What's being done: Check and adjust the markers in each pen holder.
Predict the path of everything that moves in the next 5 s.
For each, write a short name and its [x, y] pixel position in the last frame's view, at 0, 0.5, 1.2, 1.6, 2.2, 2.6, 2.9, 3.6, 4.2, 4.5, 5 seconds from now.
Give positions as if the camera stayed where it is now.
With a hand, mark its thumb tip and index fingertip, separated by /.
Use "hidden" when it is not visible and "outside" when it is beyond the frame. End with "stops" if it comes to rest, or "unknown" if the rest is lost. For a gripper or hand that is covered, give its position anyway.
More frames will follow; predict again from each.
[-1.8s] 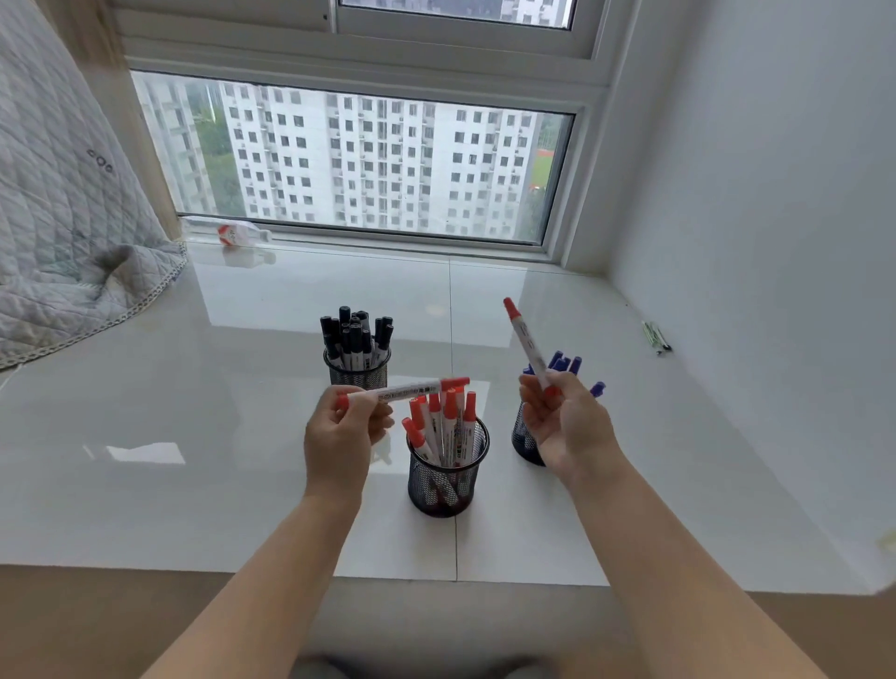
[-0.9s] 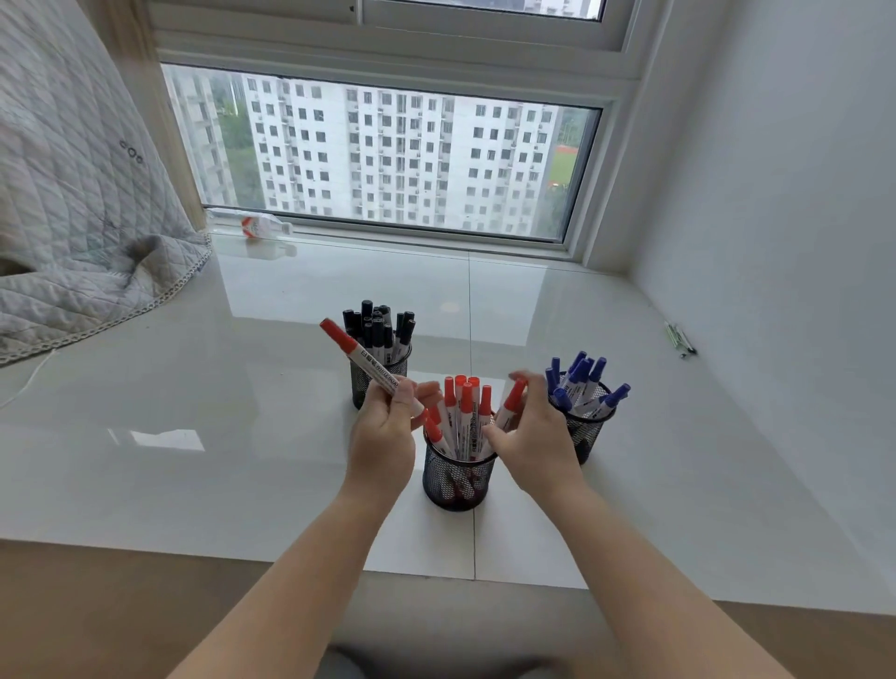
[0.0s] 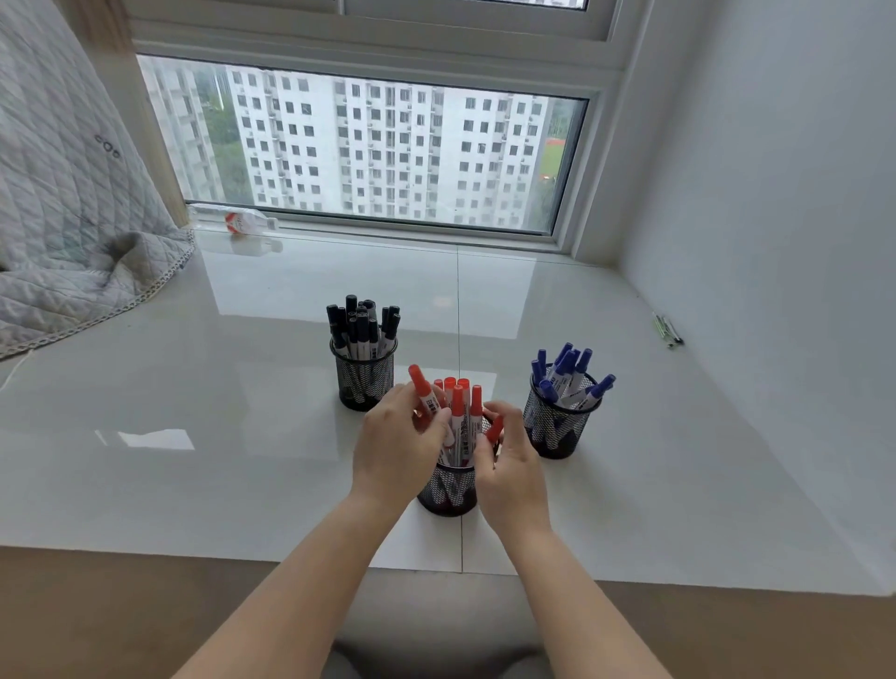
red-capped white marker: [433, 407] [439, 431] hidden hidden hidden hidden hidden hidden hidden hidden hidden
red-capped white marker: [482, 448] [474, 455] [463, 457] [463, 457] [463, 457] [463, 457] [463, 457] hidden hidden hidden hidden
red-capped white marker: hidden hidden hidden [434, 423] [432, 402] [410, 372] [383, 339] [374, 373] [395, 398] [391, 405] [420, 417]
red-capped white marker: hidden hidden hidden [467, 419] [487, 386] [516, 348] [548, 328] [496, 409] [476, 440] [474, 441] [471, 447]
left hand: [447, 405]/[443, 398] [440, 407]/[429, 377] [439, 433]/[435, 415] [439, 404]/[430, 377] [439, 373]/[435, 365] [396, 345]/[398, 352] [352, 363]/[352, 366] [395, 387]/[408, 397] [423, 413]/[391, 378] [425, 419]/[355, 353] [439, 425]/[402, 368]
right hand: [481, 435]/[479, 407] [480, 444]/[478, 421] [489, 414]/[489, 404] [465, 394]/[467, 385] [487, 357]/[488, 357] [551, 318]/[545, 330] [542, 355]/[540, 353] [474, 418]/[478, 404] [471, 441]/[475, 386] [474, 439]/[473, 400] [474, 443]/[470, 413]

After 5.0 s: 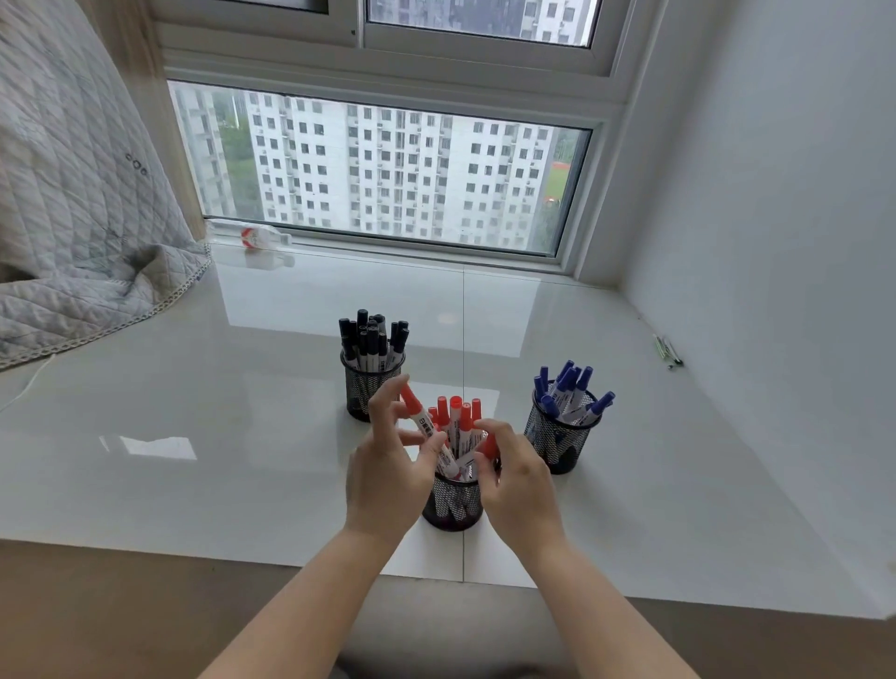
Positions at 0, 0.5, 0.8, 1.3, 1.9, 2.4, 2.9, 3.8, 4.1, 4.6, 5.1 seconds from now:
mesh pen holder with red markers: [454, 494] [454, 494] [465, 487] [468, 484] [468, 484] [468, 487] [467, 490] [461, 487] [457, 471] [472, 419] [478, 409]
red-capped white marker: [427, 427] [441, 467] [452, 470] [452, 470] [452, 470] [452, 470] [452, 470] hidden hidden hidden hidden
red-capped white marker: hidden hidden hidden [473, 408] [542, 350] [542, 411] [511, 441] [486, 466] [486, 466] hidden hidden
left hand: [445, 435]/[411, 379] [441, 454]/[440, 446] [487, 490]/[434, 418] [498, 485]/[454, 421] [498, 488]/[447, 422] [498, 489]/[444, 421] [496, 491]/[444, 422] [401, 448]/[355, 402] [387, 408]/[333, 381] [389, 399]/[345, 366] [394, 408]/[358, 380]
right hand: [478, 454]/[474, 425] [483, 435]/[482, 435] [475, 397]/[478, 386] [473, 379]/[475, 382] [541, 372]/[538, 374] [516, 417]/[505, 420] [504, 433]/[515, 412] [439, 517]/[488, 454] [431, 495]/[475, 452] [453, 437]/[496, 414] [463, 425]/[508, 405]

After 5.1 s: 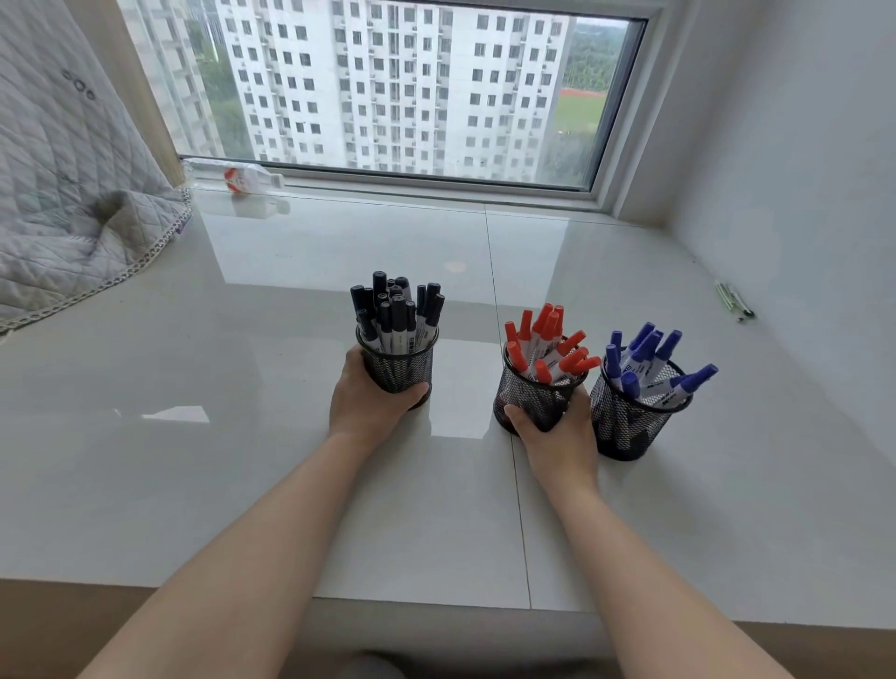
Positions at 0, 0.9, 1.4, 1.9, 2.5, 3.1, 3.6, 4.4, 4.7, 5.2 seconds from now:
mesh pen holder with red markers: [538, 391] [584, 485] stops
mesh pen holder with black markers: [399, 364] [437, 497] [436, 533] stops
black-capped white marker: hidden hidden hidden hidden [437, 445] [407, 412] [326, 324] [320, 345] [329, 362] [384, 428]
black-capped white marker: hidden hidden hidden [445, 465] [467, 462] [584, 379] [573, 367] [558, 390] [549, 388] [515, 373]
left hand: [424, 385]/[377, 351] [476, 529]/[402, 451] [367, 429]/[367, 408] [398, 419]/[401, 412] [451, 421]/[458, 402] [400, 365]/[388, 364] [262, 367]/[271, 381] [373, 411]/[365, 371] [374, 410]/[382, 408] [419, 462]/[405, 459]
right hand: [509, 404]/[561, 377] [554, 444]/[549, 445] [446, 446]/[456, 430] [429, 454]/[436, 433] [455, 465]/[466, 454] [636, 350]/[627, 366] [534, 388]/[536, 350] [529, 392]/[509, 392] [537, 391]/[505, 389] [535, 402]/[526, 370]

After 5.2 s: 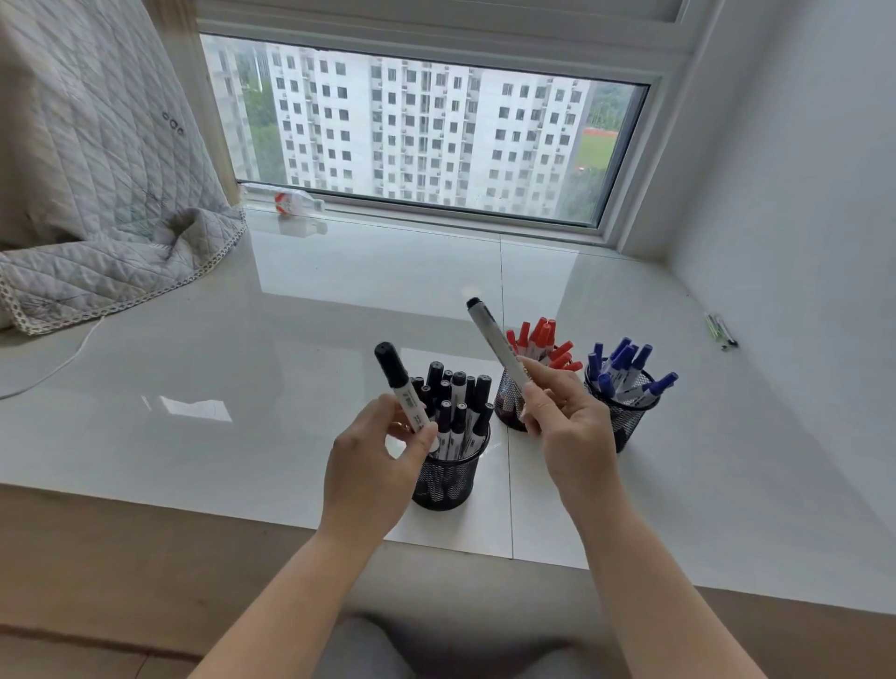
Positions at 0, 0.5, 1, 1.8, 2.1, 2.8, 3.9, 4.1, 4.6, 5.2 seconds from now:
black-capped white marker: [407, 396] [420, 420] [422, 436] hidden hidden hidden hidden hidden hidden hidden
black-capped white marker: [507, 358] [524, 397] [480, 423] [460, 447] hidden hidden hidden hidden hidden hidden
black-capped white marker: hidden hidden hidden hidden [463, 402] [519, 291] [491, 394] [493, 398] [471, 414] [478, 425]
left hand: [432, 424]/[421, 420] [432, 410]/[396, 358] [429, 438]/[419, 405] [467, 456]/[414, 382] [467, 454]/[436, 399] [463, 456]/[431, 403] [465, 455]/[433, 403] [466, 454]/[434, 401] [465, 455]/[428, 399] [470, 478]/[425, 409]
right hand: [522, 383]/[515, 357] [535, 373]/[557, 356] [478, 405]/[493, 372] [448, 379]/[449, 359] [446, 378]/[448, 365] [590, 293]/[574, 302] [466, 404]/[487, 353] [470, 409]/[529, 317] [475, 398]/[485, 353] [491, 444]/[486, 413]

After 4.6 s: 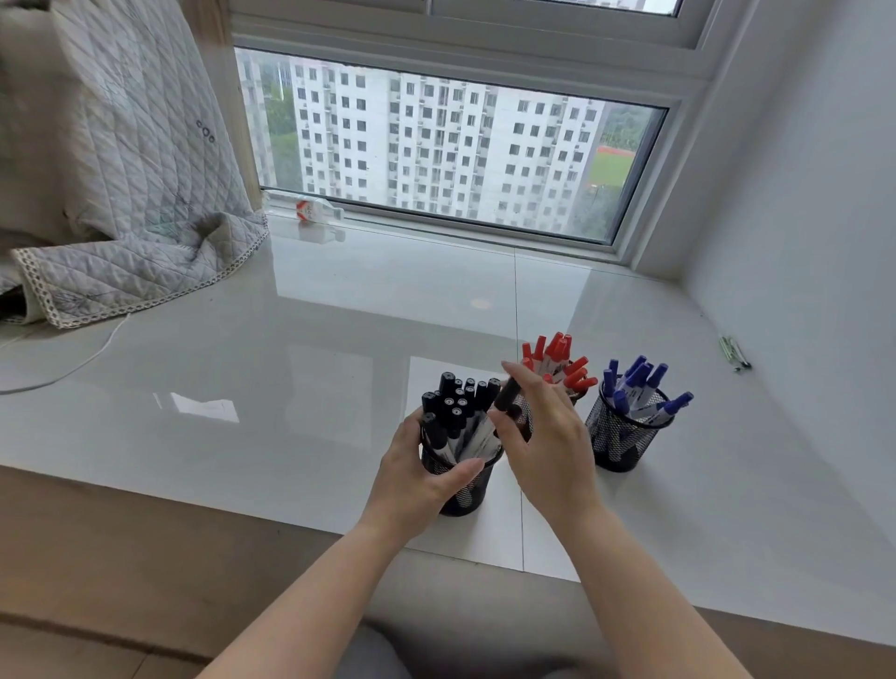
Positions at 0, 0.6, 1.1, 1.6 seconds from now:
mesh pen holder with black markers: [461, 472] [460, 468] [462, 435] [462, 394]
left hand: [480, 465]/[445, 408] [484, 488]/[441, 417] [482, 454]/[450, 411] [482, 405]/[447, 367]
right hand: [492, 409]/[504, 364] [505, 455]/[501, 424] [518, 501]/[534, 464] [517, 500]/[532, 462]

